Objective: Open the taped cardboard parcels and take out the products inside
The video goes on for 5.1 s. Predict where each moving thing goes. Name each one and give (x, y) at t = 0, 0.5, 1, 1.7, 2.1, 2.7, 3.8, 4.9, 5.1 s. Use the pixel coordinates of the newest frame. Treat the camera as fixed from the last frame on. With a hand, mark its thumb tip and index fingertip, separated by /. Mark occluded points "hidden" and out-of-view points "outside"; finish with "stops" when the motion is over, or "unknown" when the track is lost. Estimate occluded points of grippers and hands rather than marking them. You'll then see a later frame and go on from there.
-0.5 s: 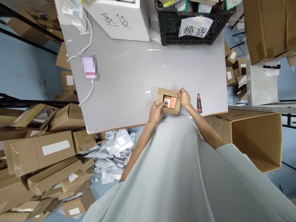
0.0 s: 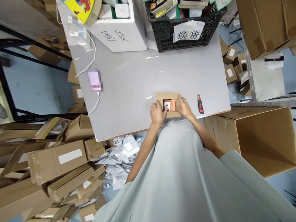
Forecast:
small brown cardboard box: (169, 105) (167, 105) (167, 107) (168, 109) (175, 108) (175, 109) (100, 122) (99, 120) (99, 120)
pack of multicolored scouring pads: (170, 105) (170, 105) (164, 107) (167, 108) (150, 92) (152, 101) (152, 101) (153, 100) (156, 102)
left hand: (165, 109)/(157, 101) (158, 109)/(159, 104) (160, 106)/(160, 101) (165, 110)/(160, 102) (142, 94)/(139, 91) (163, 109)/(163, 111) (85, 139)/(89, 142) (161, 103)/(153, 97) (150, 100)/(155, 99)
right hand: (176, 108)/(178, 94) (171, 109)/(178, 94) (174, 110)/(178, 96) (183, 108)/(180, 105) (187, 108)/(187, 106) (187, 106)/(188, 108) (102, 113)/(107, 111) (163, 103)/(166, 104) (162, 102)/(164, 102)

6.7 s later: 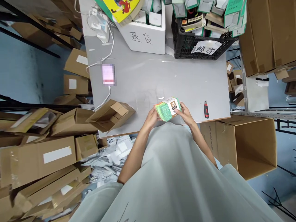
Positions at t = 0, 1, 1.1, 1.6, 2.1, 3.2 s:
pack of multicolored scouring pads: (168, 109) (170, 111) (170, 112) stops
left hand: (158, 103)/(163, 104) (168, 118)/(164, 101) (169, 119)/(166, 102) (172, 121)/(170, 102) (170, 120)/(167, 102) (169, 120)/(166, 107)
right hand: (174, 109)/(173, 103) (177, 116)/(176, 104) (177, 118)/(177, 106) (181, 122)/(180, 108) (178, 124)/(179, 103) (178, 120)/(177, 106)

